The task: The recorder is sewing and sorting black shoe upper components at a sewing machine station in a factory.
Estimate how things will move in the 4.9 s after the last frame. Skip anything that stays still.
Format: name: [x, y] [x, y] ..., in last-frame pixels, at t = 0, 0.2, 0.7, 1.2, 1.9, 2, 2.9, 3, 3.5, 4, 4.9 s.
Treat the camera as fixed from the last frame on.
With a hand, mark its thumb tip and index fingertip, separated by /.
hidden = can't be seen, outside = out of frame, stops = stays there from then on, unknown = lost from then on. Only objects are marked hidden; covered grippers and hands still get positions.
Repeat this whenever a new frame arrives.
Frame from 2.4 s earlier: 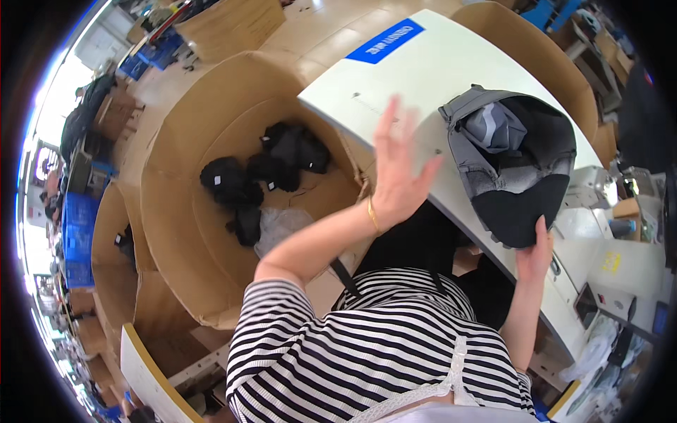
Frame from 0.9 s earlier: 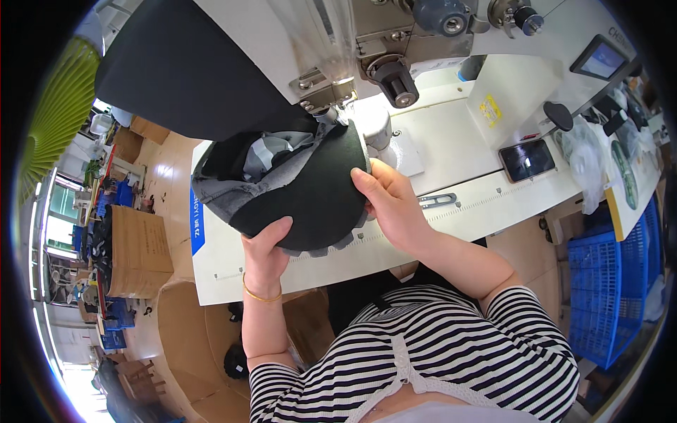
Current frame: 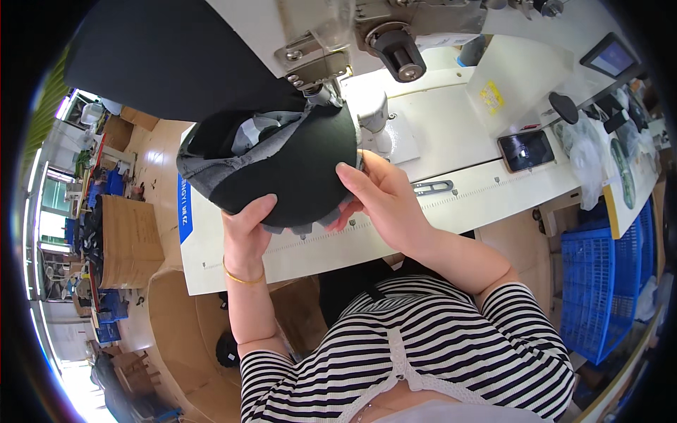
black and grey padded fabric piece: [275, 167] [276, 157] [271, 143] [268, 144] [267, 161] [270, 168] [262, 173] [261, 174] [266, 176] [274, 174] [270, 158]
left hand: [269, 199]/[266, 161] [271, 192]/[266, 148] [278, 163]/[274, 132] [290, 153]/[284, 132] [325, 142]/[333, 134] [355, 166]/[347, 146] [190, 141]/[200, 124] [188, 146]/[195, 128] [165, 181]/[173, 160] [169, 199]/[173, 172] [171, 164]/[177, 146]
right hand: [346, 164]/[328, 173] [346, 152]/[331, 164] [344, 136]/[332, 153] [345, 131]/[334, 149] [349, 130]/[344, 146] [353, 130]/[345, 147] [342, 155]/[322, 162] [345, 153]/[326, 162] [356, 140]/[340, 150] [362, 148]/[341, 145] [355, 133]/[342, 149]

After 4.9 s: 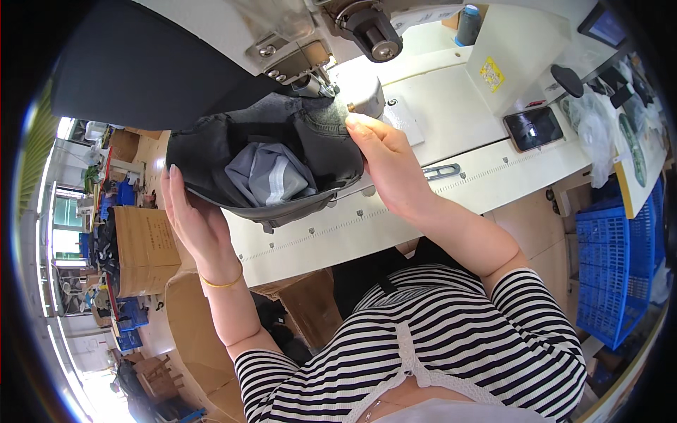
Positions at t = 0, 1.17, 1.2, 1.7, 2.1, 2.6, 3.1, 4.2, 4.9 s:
black and grey padded fabric piece: [267, 157] [267, 161] [266, 161] [267, 143] hidden hidden hidden hidden hidden
large open cardboard box: [209, 338] [209, 338] [209, 338] [209, 338] [209, 338] [275, 352] [257, 341] [189, 319] [212, 345]
left hand: [171, 172]/[175, 154] [175, 171]/[178, 153] [176, 171]/[179, 153] [195, 117]/[198, 106] [229, 144]/[231, 137] [363, 359]/[365, 359] [299, 355]/[299, 355] [201, 307]/[204, 313] [230, 363]/[228, 378]
right hand: [350, 124]/[338, 141] [356, 133]/[340, 137] [356, 134]/[339, 136] [400, 170]/[376, 171] [387, 215]/[374, 221] [316, 307]/[305, 304] [319, 317]/[314, 313] [329, 304]/[325, 298] [335, 312]/[330, 308]

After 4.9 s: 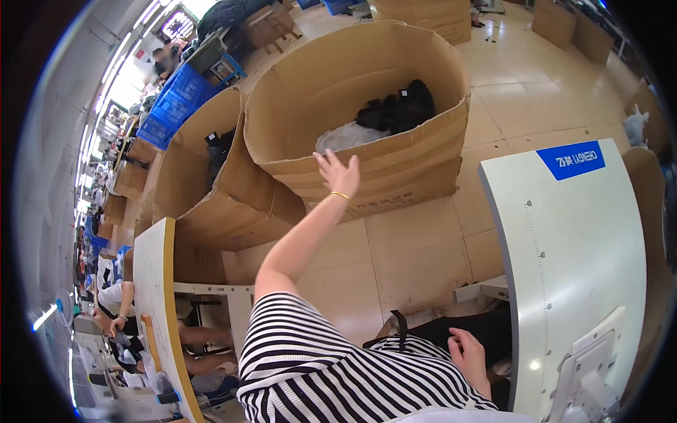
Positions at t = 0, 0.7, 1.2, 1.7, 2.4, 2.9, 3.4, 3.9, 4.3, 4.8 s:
black and grey padded fabric piece: [434, 229] [434, 229] [434, 229] [434, 229] [434, 229] [434, 229] [421, 202] [451, 191] [468, 159] [595, 357]
large open cardboard box: [360, 118] [339, 134] [365, 167] [368, 181] [351, 217] stops
left hand: [346, 154]/[320, 147] [396, 191]/[392, 193] [266, 193]/[259, 196] [377, 260]/[373, 256] [358, 339]/[382, 324] [414, 269]/[407, 265] [430, 239]/[428, 240] [405, 182]/[408, 178] [404, 191]/[415, 180] [535, 362]/[549, 352]
right hand: [451, 342]/[453, 333] [451, 330]/[453, 320] [439, 331]/[441, 318] [445, 325]/[449, 311] [471, 334]/[476, 322] [518, 273]/[526, 252] [502, 265]/[512, 227] [504, 262]/[519, 232] [512, 272]/[534, 247] [580, 367]/[583, 352]

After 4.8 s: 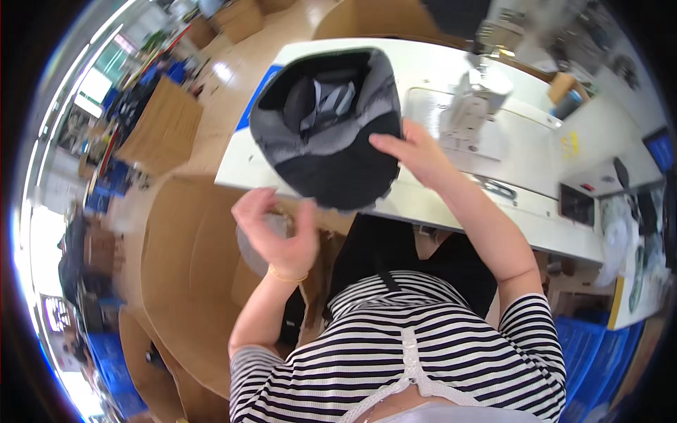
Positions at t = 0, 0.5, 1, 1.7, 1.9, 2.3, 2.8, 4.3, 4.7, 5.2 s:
black and grey padded fabric piece: [328, 127] [406, 118] [425, 92] [424, 76] [425, 78] [418, 82] [412, 77] [406, 74] [406, 84] [398, 81]
left hand: [303, 197]/[289, 183] [364, 183]/[381, 160] [387, 189]/[399, 166] [385, 118]/[402, 99] [383, 114]/[401, 94] [383, 108]/[402, 87] [383, 100]/[399, 80] [442, 94]/[445, 89] [471, 110]/[470, 115] [311, 28]/[328, 30]
right hand: [371, 139]/[364, 135] [449, 136]/[437, 145] [467, 137]/[453, 151] [473, 118]/[461, 131] [472, 117]/[459, 130] [469, 120]/[452, 124] [475, 105]/[455, 109] [477, 94]/[465, 107] [478, 97]/[465, 104] [456, 105]/[437, 104]

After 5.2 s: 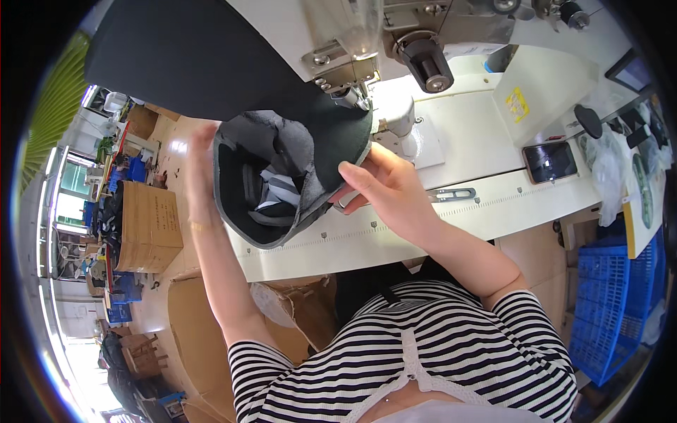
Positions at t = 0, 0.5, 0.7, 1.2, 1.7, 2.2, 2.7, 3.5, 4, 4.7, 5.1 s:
black and grey padded fabric piece: [288, 169] [297, 175] [297, 171] [293, 168] [294, 157] [291, 155] hidden hidden hidden hidden hidden
black and grey padded fabric piece: hidden hidden hidden hidden hidden hidden hidden [263, 320] [270, 305] [217, 348] [248, 253]
left hand: [204, 134]/[222, 122] [207, 156]/[226, 139] [204, 160]/[220, 143] [195, 169]/[214, 151] [196, 150]/[219, 134] [207, 147]/[212, 128] [206, 77]/[209, 72] [329, 335]/[315, 346] [341, 298]/[330, 297] [192, 348]/[194, 333] [204, 226]/[209, 206]
right hand: [359, 159]/[344, 161] [379, 158]/[369, 171] [381, 150]/[369, 163] [379, 150]/[365, 150] [379, 141]/[370, 152] [376, 151]/[373, 163] [373, 197]/[357, 187] [255, 276]/[252, 271] [250, 276]/[247, 274] [240, 303]/[207, 304] [272, 270]/[226, 279]

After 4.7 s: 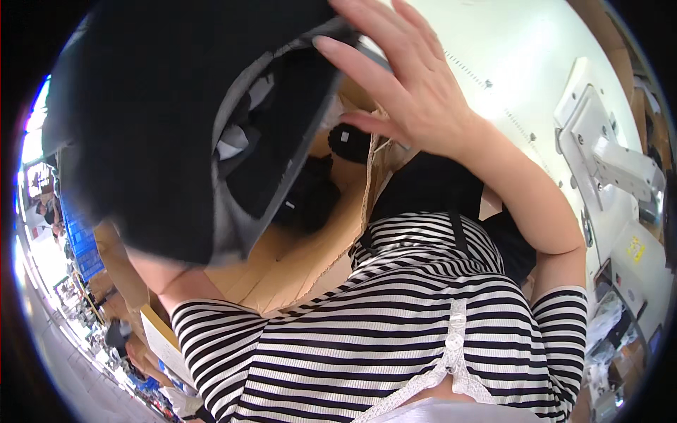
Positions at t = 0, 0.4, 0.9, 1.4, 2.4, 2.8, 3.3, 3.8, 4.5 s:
black and grey padded fabric piece: [196, 132] [456, 49] [610, 140] [649, 173] [647, 154] [642, 142] [639, 140] [639, 144] [642, 131]
left hand: [160, 117]/[183, 86] outside unknown
right hand: [361, 90]/[327, 37] [598, 181]/[652, 186] [634, 200]/[630, 198] [623, 193]/[614, 181] [639, 209]/[630, 200] [642, 211]/[630, 202] [642, 212]/[630, 205] [640, 218]/[630, 205] [648, 200]/[639, 190]

